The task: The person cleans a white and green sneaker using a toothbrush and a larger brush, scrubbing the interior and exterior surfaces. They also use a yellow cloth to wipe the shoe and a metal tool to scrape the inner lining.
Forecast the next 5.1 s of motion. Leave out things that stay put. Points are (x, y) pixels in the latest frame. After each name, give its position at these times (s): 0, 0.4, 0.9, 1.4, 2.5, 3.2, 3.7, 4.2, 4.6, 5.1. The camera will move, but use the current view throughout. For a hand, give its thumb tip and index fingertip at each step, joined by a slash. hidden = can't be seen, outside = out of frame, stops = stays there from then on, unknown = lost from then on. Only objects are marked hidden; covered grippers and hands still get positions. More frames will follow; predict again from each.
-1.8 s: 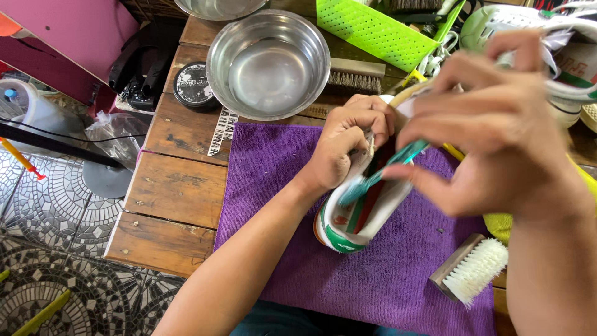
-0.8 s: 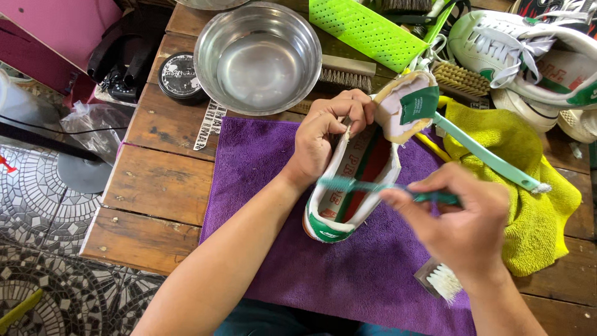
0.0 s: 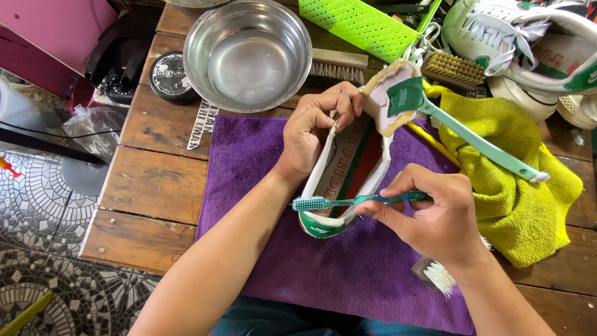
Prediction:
teal toothbrush: (364, 200) (369, 190) (378, 174) (365, 206) (459, 175) (439, 173) (403, 199) (441, 174) (421, 189) (419, 181)
left hand: (334, 124)/(335, 132) (333, 125)/(335, 132) (333, 122)/(337, 131) (333, 124)/(336, 135) (331, 130)/(338, 134) (358, 136)/(376, 120) (356, 152)/(402, 154) (346, 173)/(403, 154) (369, 159)/(403, 130) (354, 160)/(375, 169)
right hand: (357, 210)/(387, 200) (365, 207)/(390, 191) (378, 187)/(402, 181) (365, 214)/(392, 211) (455, 174)/(485, 177) (433, 181)/(468, 173) (403, 210)/(432, 195) (439, 179)/(473, 173) (420, 195)/(452, 185) (418, 194)/(444, 178)

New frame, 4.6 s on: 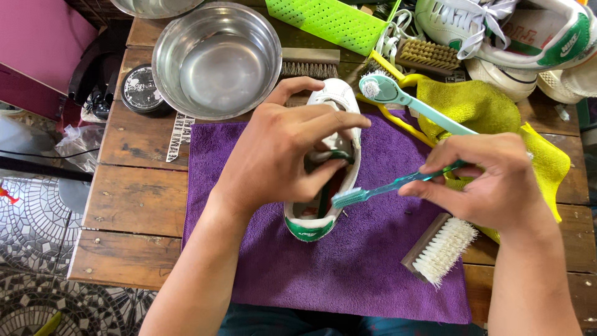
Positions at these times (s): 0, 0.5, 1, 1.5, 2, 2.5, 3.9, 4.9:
white and green sneaker without laces: (328, 163) (323, 167) (318, 165) (320, 166) (313, 173) (303, 175) (302, 180) (317, 167)
teal toothbrush: (399, 183) (396, 175) (373, 194) (408, 160) (393, 96) (280, 66) (308, 89) (397, 180)
left hand: (340, 158)/(368, 125) (324, 160)/(344, 167) (315, 158)/(338, 163) (328, 158)/(351, 162) (318, 159)/(347, 159) (319, 159)/(343, 163) (319, 160)/(338, 170) (325, 141)/(335, 144)
right hand: (399, 189)/(430, 176) (395, 188)/(420, 170) (376, 207)/(401, 191) (404, 164)/(437, 158) (404, 116)/(423, 98) (286, 68)/(291, 65) (326, 82)/(328, 79) (397, 183)/(410, 165)

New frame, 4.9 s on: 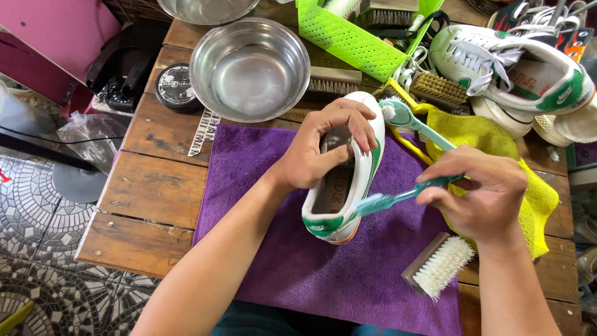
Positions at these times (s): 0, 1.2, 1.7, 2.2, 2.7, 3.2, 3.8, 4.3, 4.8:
white and green sneaker without laces: (345, 172) (353, 167) stops
teal toothbrush: (410, 193) (414, 170) (406, 175) (389, 196) (404, 179) (410, 162) (404, 159) (390, 199) (417, 176)
left hand: (358, 148)/(361, 153) (376, 150)/(377, 155) (376, 151)/(377, 156) (374, 150)/(376, 155) (375, 148)/(376, 156) (376, 149)/(378, 154) (376, 151)/(382, 154) (375, 151)/(376, 157) (375, 150)/(374, 157)
right hand: (411, 195)/(422, 180) (413, 173)/(441, 163) (409, 175)/(430, 167) (389, 198)/(415, 186) (406, 176)/(428, 175) (420, 155)/(435, 152) (404, 161)/(425, 152) (391, 201)/(406, 200) (414, 176)/(425, 183)

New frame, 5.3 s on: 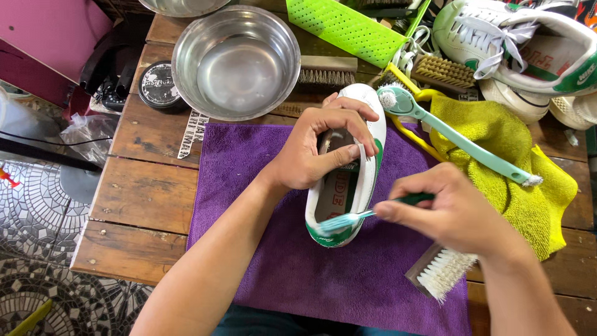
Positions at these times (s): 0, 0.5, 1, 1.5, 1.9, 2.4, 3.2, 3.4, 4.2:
teal toothbrush: (375, 211) (394, 209) (403, 186) (396, 197) (416, 161) (390, 192) (389, 184) (410, 161) (402, 164)
right hand: (374, 213)/(384, 227) (391, 211)/(410, 218) (403, 187)/(422, 182) (395, 201)/(418, 190) (420, 163)/(441, 153) (390, 195)/(414, 180) (395, 184)/(416, 173) (410, 162)/(439, 157) (410, 156)/(425, 151)

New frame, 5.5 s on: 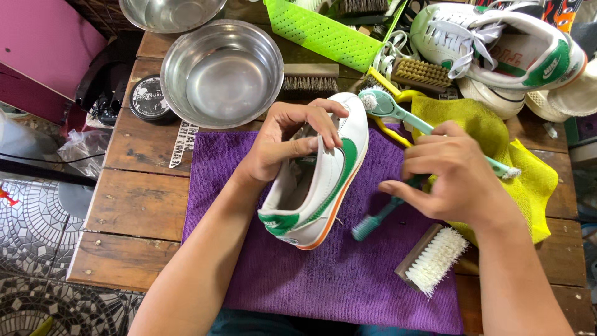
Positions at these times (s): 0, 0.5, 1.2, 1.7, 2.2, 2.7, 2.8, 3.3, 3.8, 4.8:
white and green sneaker without laces: (322, 174) (326, 179) (335, 186) (333, 189) (335, 187) (330, 185) (329, 185) (333, 182) (346, 179) (328, 174)
teal toothbrush: (390, 205) (338, 255) stops
yellow cloth: (494, 163) (494, 163) (421, 203) (390, 184) (399, 195) (397, 202) (397, 202) (395, 199) (493, 162) (469, 160)
left hand: (319, 146)/(330, 149) (320, 152)/(332, 155) (364, 165)/(369, 167) (348, 162)/(358, 145) (353, 149)/(353, 168) (336, 135)/(334, 166) (336, 135)/(335, 167) (323, 125)/(323, 154) (337, 157)/(346, 128) (301, 190)/(313, 97)
right hand: (379, 193)/(405, 188) (420, 178)/(460, 180) (432, 165)/(430, 165) (367, 202)/(350, 196) (372, 189)/(376, 204) (371, 218)/(364, 197) (365, 227)/(354, 198) (368, 209)/(362, 208) (528, 120)/(522, 104) (375, 219)/(364, 218)

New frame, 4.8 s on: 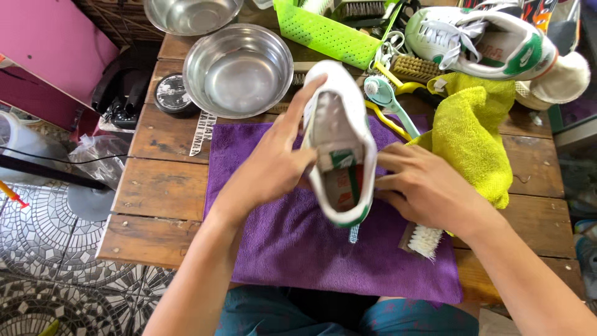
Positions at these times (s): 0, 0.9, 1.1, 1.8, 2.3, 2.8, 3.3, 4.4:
white and green sneaker without laces: (340, 145) (281, 181) (285, 186) (291, 199) stops
teal toothbrush: (355, 230) (358, 210) (366, 199) (362, 221) (357, 227) (363, 217) (338, 235) (355, 220)
left hand: (317, 158)/(326, 79) (306, 213)/(268, 206) (322, 239)/(276, 208) (313, 236)/(325, 226) (312, 235)/(322, 213) (303, 244)/(344, 208) (309, 243)/(349, 204) (318, 232)/(350, 195)
right hand: (379, 194)/(369, 194) (389, 253)/(370, 223) (395, 248)/(375, 218) (362, 250)/(360, 224) (366, 250)/(354, 230) (365, 253)/(352, 229) (356, 264)/(339, 240) (362, 254)/(359, 227)

